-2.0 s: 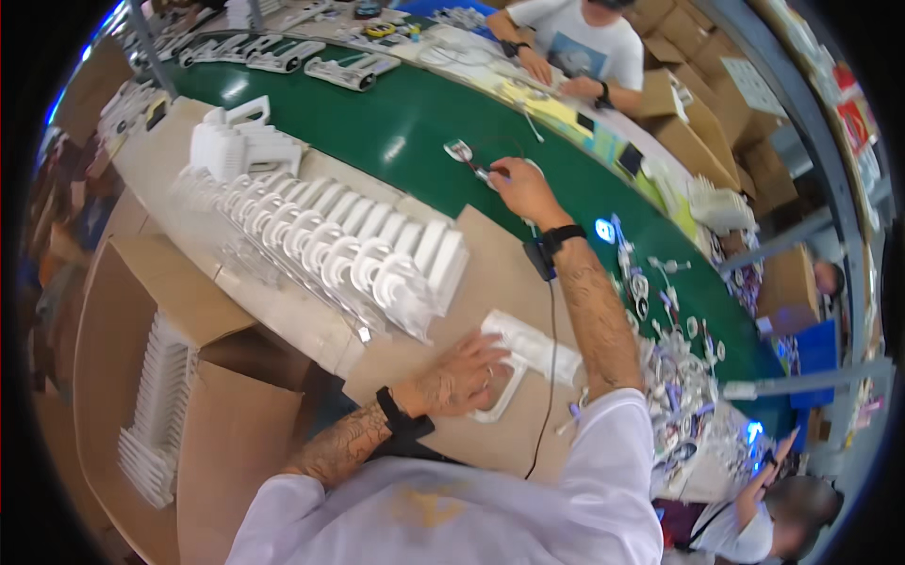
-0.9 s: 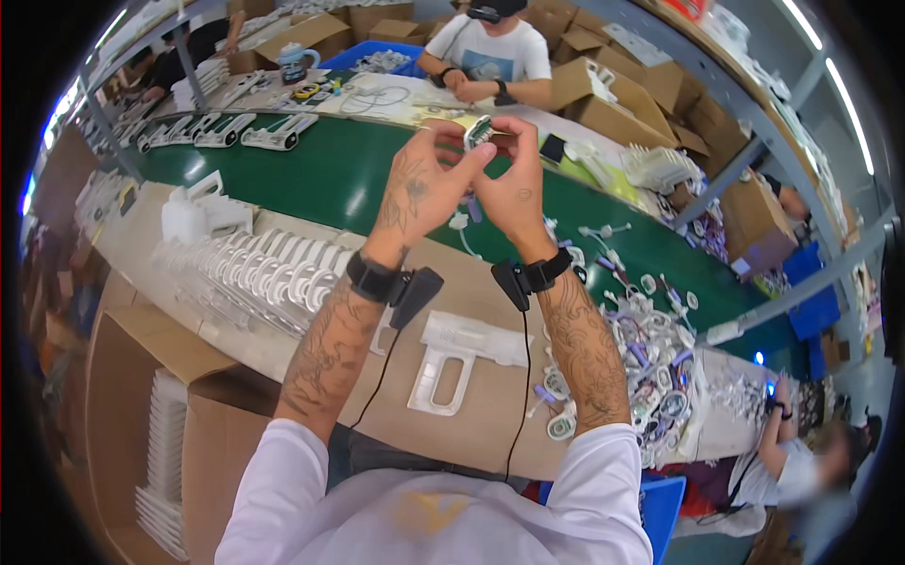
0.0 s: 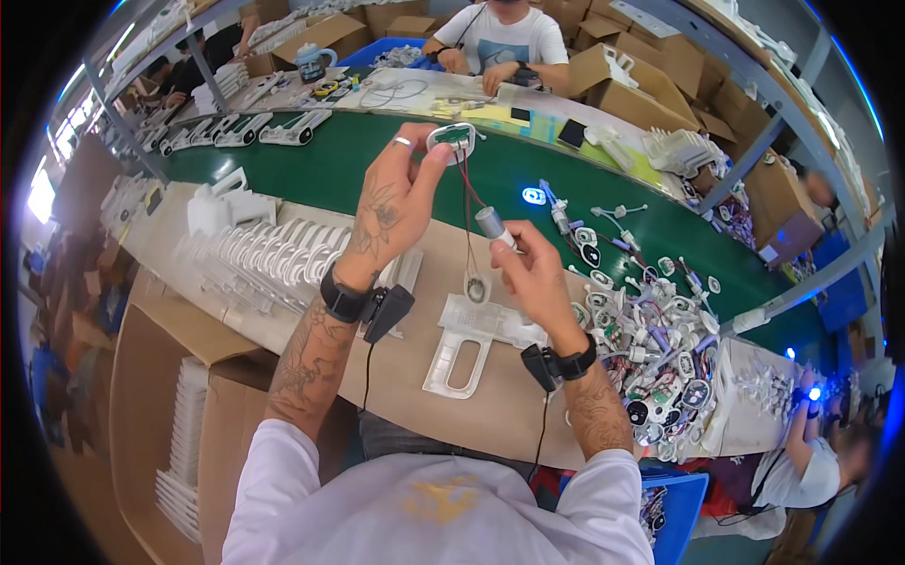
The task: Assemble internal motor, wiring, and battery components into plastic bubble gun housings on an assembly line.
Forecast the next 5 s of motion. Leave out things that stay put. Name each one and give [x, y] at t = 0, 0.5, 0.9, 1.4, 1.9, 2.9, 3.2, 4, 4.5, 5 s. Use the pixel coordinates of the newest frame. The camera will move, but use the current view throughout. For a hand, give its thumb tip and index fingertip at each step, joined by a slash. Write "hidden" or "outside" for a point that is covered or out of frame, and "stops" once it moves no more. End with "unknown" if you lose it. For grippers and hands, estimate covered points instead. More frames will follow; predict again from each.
white bubble gun housing half: [472, 333] [472, 333] [472, 333] [472, 333] [472, 333] [472, 333] [483, 338] [481, 340] [482, 339] [490, 346]
wired motor and battery assembly: [488, 222] [508, 253] [479, 317] [491, 321] stops
left hand: [443, 147]/[439, 139] [446, 244]/[431, 233] [433, 318]/[419, 316] [440, 317]/[429, 317] [438, 318]/[441, 299] [441, 340]/[447, 301] [442, 338]/[447, 299] [440, 338]/[448, 298] [441, 340]/[451, 302] [449, 340]/[456, 304]
right hand: [492, 246]/[494, 233] [521, 267]/[525, 246] [494, 331]/[497, 310] [513, 335]/[511, 315] [417, 388]/[421, 377] [477, 369]/[480, 346] [475, 372]/[481, 347] [469, 385]/[479, 342] [467, 384]/[480, 341] [475, 387]/[486, 347]

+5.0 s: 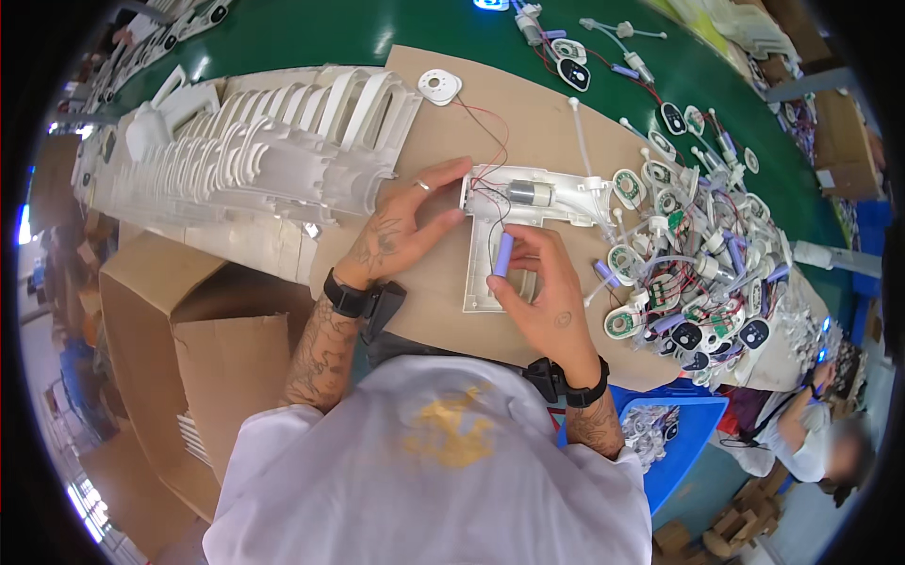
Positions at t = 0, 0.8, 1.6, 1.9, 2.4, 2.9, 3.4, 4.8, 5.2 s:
white bubble gun housing half: [512, 215] [531, 220] [530, 216] [530, 213] [534, 214] [535, 228] [549, 211] [495, 220] [491, 217]
wired motor and battery assembly: [523, 192] [526, 195] [529, 192] [527, 191] [527, 191] [515, 197] [547, 189] stops
left hand: [456, 216]/[464, 165] [472, 219]/[478, 165] [493, 261]/[479, 163] [493, 261]/[479, 162] [496, 260]/[482, 163] [501, 259]/[485, 166] [483, 229]/[488, 167] [569, 189]/[566, 182] [567, 197]/[563, 187]
right hand: [492, 282]/[508, 228] [499, 292]/[496, 246] [517, 236]/[507, 211] [509, 229]/[507, 217] [511, 228]/[511, 216] [512, 207]/[515, 203] [479, 97]/[447, 75] [599, 225]/[602, 168] [594, 219]/[593, 169]

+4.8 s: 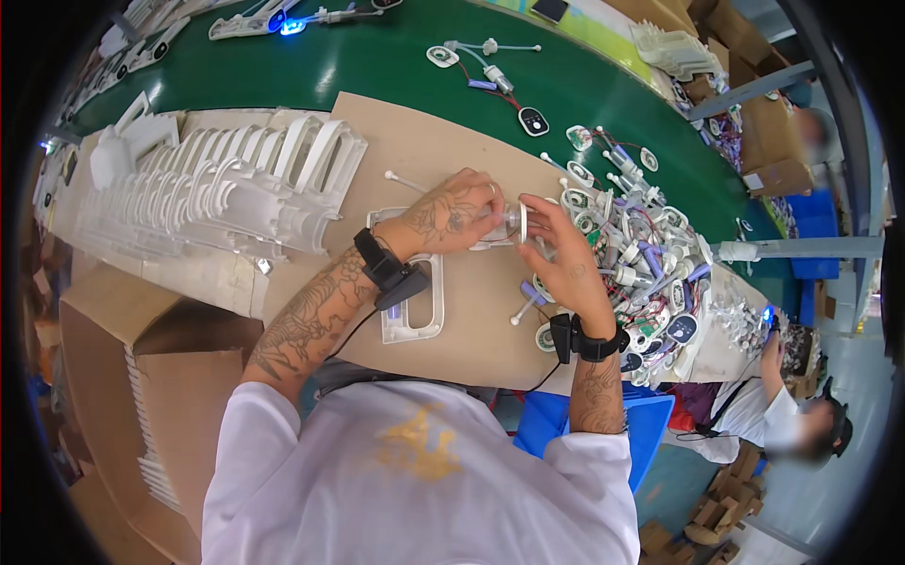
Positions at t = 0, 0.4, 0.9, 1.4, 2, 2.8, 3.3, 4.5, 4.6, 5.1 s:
wired motor and battery assembly: [474, 223] [471, 220] [469, 220] [465, 223] [442, 219] [453, 227] [450, 228] [423, 226] [422, 226] [415, 228]
left hand: [494, 221]/[492, 214] [493, 228]/[489, 220] [493, 224]/[488, 214] [485, 220]/[486, 213] [439, 194]/[442, 186] [439, 240]/[451, 228] [450, 229]/[455, 217] [416, 272]/[419, 249] [413, 273]/[411, 251] [392, 260]/[382, 228]
right hand: [522, 250]/[523, 200] [518, 246]/[515, 201] [514, 246]/[510, 203] [511, 249]/[506, 206] [503, 233]/[512, 196] [493, 234]/[487, 212] [496, 249]/[484, 232] [484, 256]/[457, 245] stops

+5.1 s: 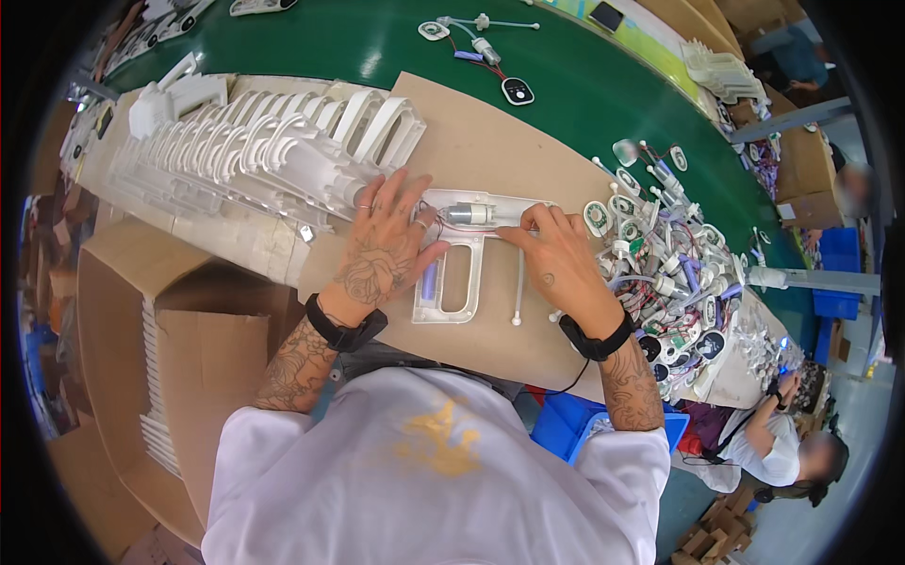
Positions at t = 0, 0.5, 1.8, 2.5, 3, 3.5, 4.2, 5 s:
white bubble gun housing half: [461, 237] [465, 237] [542, 55] [538, 26] stops
wired motor and battery assembly: [464, 215] [467, 215] [538, 58] [531, 34] stops
white bubble gun housing half: [392, 153] [392, 153] [392, 153] [387, 159] [467, 229] [480, 243] stops
wired motor and battery assembly: [485, 51] [485, 51] [485, 51] [485, 51] [485, 51] [434, 30] outside [498, 11]
left hand: [439, 243]/[432, 209] [449, 196]/[453, 182] [555, 75]/[554, 77] [420, 256]/[421, 253] [446, 280]/[439, 249] [453, 284]/[453, 249] outside outside
right hand: [533, 250]/[506, 231] [531, 240]/[529, 212] [495, 339]/[497, 328] [449, 181]/[428, 158] [479, 247]/[501, 242] [458, 67]/[453, 62] outside [480, 45]/[480, 41]

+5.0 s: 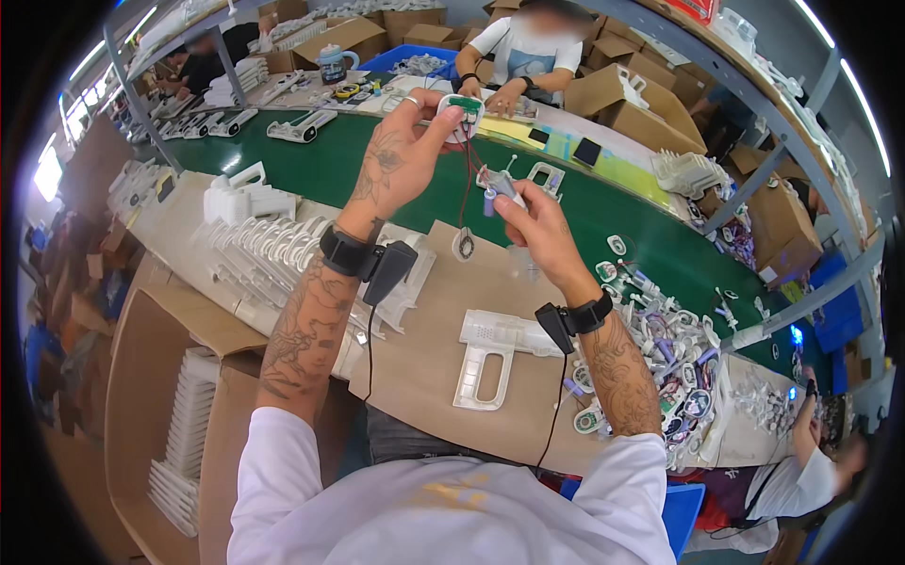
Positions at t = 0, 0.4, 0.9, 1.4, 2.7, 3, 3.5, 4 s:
wired motor and battery assembly: [502, 186] [516, 187] [489, 197] [495, 207] [498, 328] [497, 326] [504, 327] [510, 327]
left hand: [459, 111]/[452, 110] [473, 111]/[463, 110] [475, 125]/[458, 121] [457, 130]/[446, 137] [448, 311]/[448, 315] [449, 310]/[453, 305] [451, 339]/[462, 304] [448, 327]/[459, 297]
right hand: [492, 205]/[492, 201] [494, 203]/[499, 199] [470, 210]/[465, 205] [491, 216]/[494, 199] [514, 343]/[515, 326] [466, 365]/[463, 348] [450, 394]/[443, 376] [473, 375]/[474, 356]

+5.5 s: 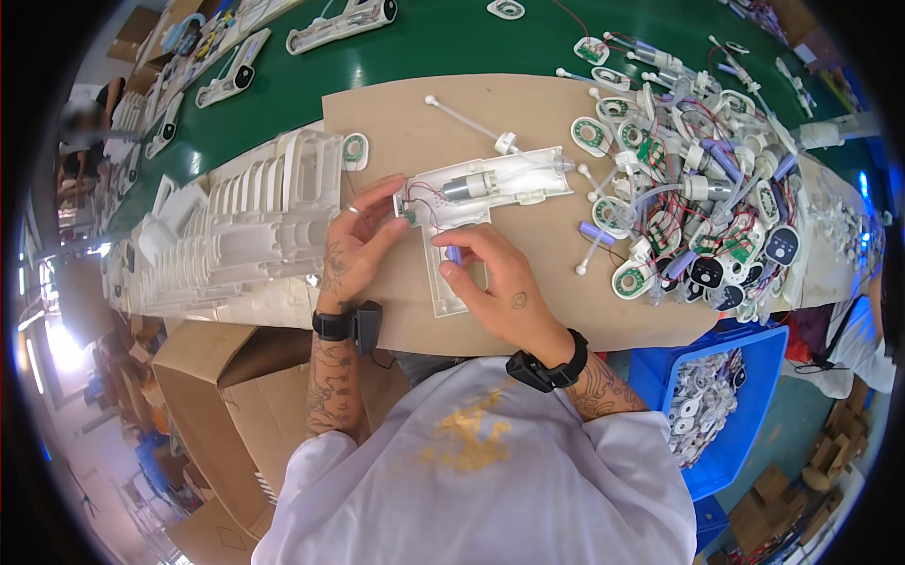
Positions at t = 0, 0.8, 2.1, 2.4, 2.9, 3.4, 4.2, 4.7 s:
white bubble gun housing half: [467, 201] [468, 201] [471, 217] [476, 214] [481, 213] [480, 216] [488, 230] [491, 218]
wired motor and battery assembly: [462, 188] [463, 187] [463, 191] [469, 187] [474, 184] [475, 186] [488, 190] [483, 190]
left hand: [401, 225]/[397, 182] [409, 224]/[404, 182] [458, 266]/[412, 176] [465, 267]/[417, 177] [472, 266]/[421, 177] [474, 265]/[421, 177] [478, 256]/[425, 176] [449, 238]/[429, 183]
right hand: [446, 268]/[438, 241] [446, 270]/[450, 220] [466, 261]/[448, 224] [466, 235]/[455, 218] [475, 229]/[467, 216] [480, 226]/[476, 219] [380, 160]/[368, 127] [474, 117]/[460, 62]

